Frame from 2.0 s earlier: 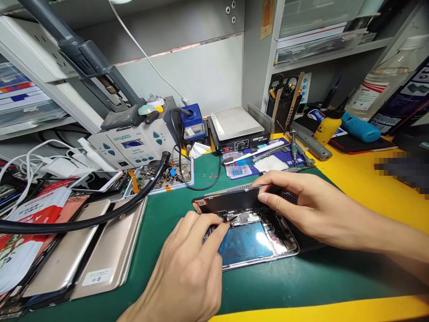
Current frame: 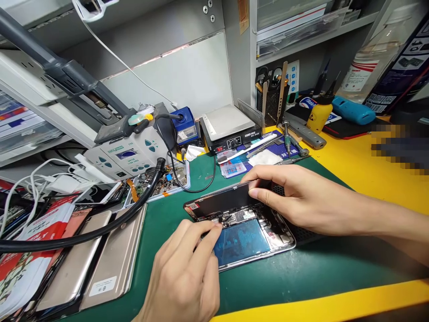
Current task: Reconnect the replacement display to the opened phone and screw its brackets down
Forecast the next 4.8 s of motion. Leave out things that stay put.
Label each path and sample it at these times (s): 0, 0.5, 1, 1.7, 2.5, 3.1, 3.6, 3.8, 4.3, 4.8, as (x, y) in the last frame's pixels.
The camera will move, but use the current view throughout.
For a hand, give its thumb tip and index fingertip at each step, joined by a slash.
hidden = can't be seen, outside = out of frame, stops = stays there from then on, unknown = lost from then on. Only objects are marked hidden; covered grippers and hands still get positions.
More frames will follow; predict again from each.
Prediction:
left hand: (205, 246)/(223, 230) (207, 245)/(225, 228) (208, 239)/(224, 224) (207, 233)/(217, 221) (212, 238)/(220, 225) (215, 234)/(223, 227) (214, 232)/(221, 225) (213, 234)/(222, 224) stops
right hand: (251, 194)/(250, 199) (251, 192)/(248, 198) (250, 191)/(245, 197) (247, 189)/(249, 194) (248, 190)/(249, 196) (248, 191)/(243, 197) (248, 191)/(242, 195) (250, 192)/(241, 195) (249, 191)/(241, 194) (250, 189)/(247, 198)

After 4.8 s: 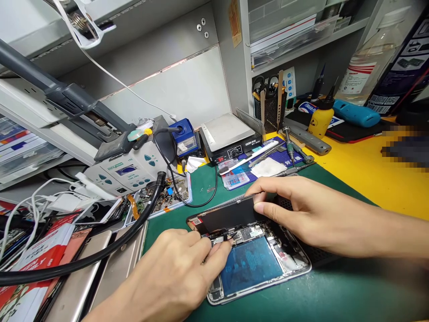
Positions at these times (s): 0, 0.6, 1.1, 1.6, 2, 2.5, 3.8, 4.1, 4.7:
left hand: (215, 256)/(229, 244) (212, 256)/(226, 249) (211, 256)/(230, 246) (211, 258)/(228, 249) (220, 259)/(232, 244) (226, 254)/(237, 243) (223, 254)/(235, 248) (226, 255)/(234, 249) (232, 258)/(238, 247)

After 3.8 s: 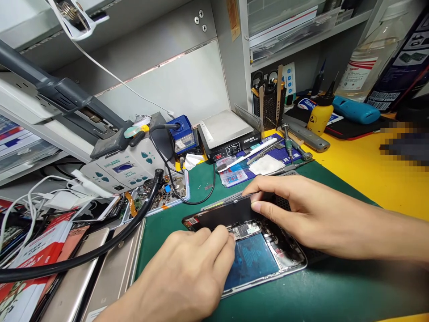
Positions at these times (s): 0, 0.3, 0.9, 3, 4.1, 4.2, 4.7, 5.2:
black replacement phone display: (227, 212) (226, 212) (227, 212) (227, 214) (227, 220) stops
left hand: (219, 251)/(231, 245) (222, 252)/(231, 245) (228, 255)/(234, 244) unknown
right hand: (251, 203)/(249, 214) (253, 203)/(250, 216) (252, 202)/(252, 216) (253, 204)/(247, 211) (267, 256)/(237, 245) (266, 257)/(237, 244) (260, 260)/(233, 247) (264, 258)/(236, 247)

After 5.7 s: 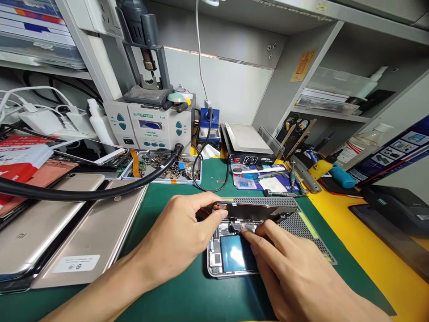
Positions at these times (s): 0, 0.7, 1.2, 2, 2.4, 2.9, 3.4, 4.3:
right hand: (264, 254)/(242, 241) (265, 265)/(240, 235) (269, 259)/(244, 235) (267, 259)/(241, 236) (261, 267)/(242, 243) (255, 263)/(247, 260) (263, 255)/(251, 258) (263, 254)/(240, 244)

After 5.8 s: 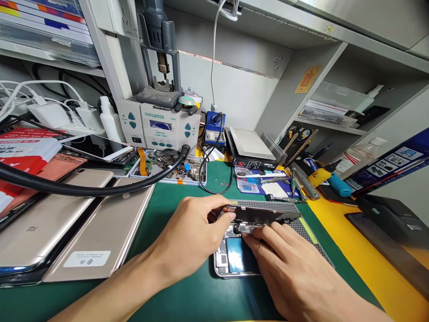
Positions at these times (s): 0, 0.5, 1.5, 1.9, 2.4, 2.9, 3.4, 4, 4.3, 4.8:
left hand: (235, 213)/(235, 224) (236, 214)/(240, 221) (236, 213)/(240, 224) (235, 212)/(240, 222) (235, 214)/(239, 224) (235, 214)/(239, 224) (234, 214)/(242, 221) (234, 213)/(240, 222) (233, 213)/(239, 222) (232, 214)/(244, 224)

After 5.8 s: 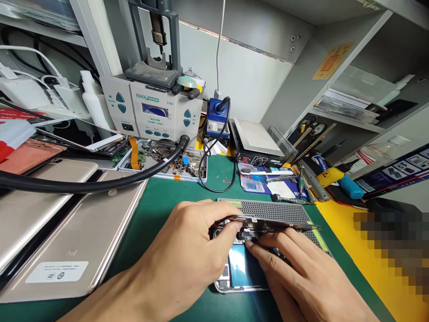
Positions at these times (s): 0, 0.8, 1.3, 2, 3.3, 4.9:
black replacement phone display: (269, 224) (269, 224) (265, 223) (279, 225) (273, 224) (278, 232)
left hand: (237, 222)/(250, 228) (238, 220)/(247, 228) (236, 224)/(242, 220) (247, 258)/(261, 250) (243, 260)/(256, 249) (223, 230)/(245, 227)
right hand: (274, 265)/(246, 247) (273, 274)/(246, 251) (292, 230)/(284, 231) (295, 223)/(306, 245) (293, 224)/(294, 243) (317, 241)/(302, 208)

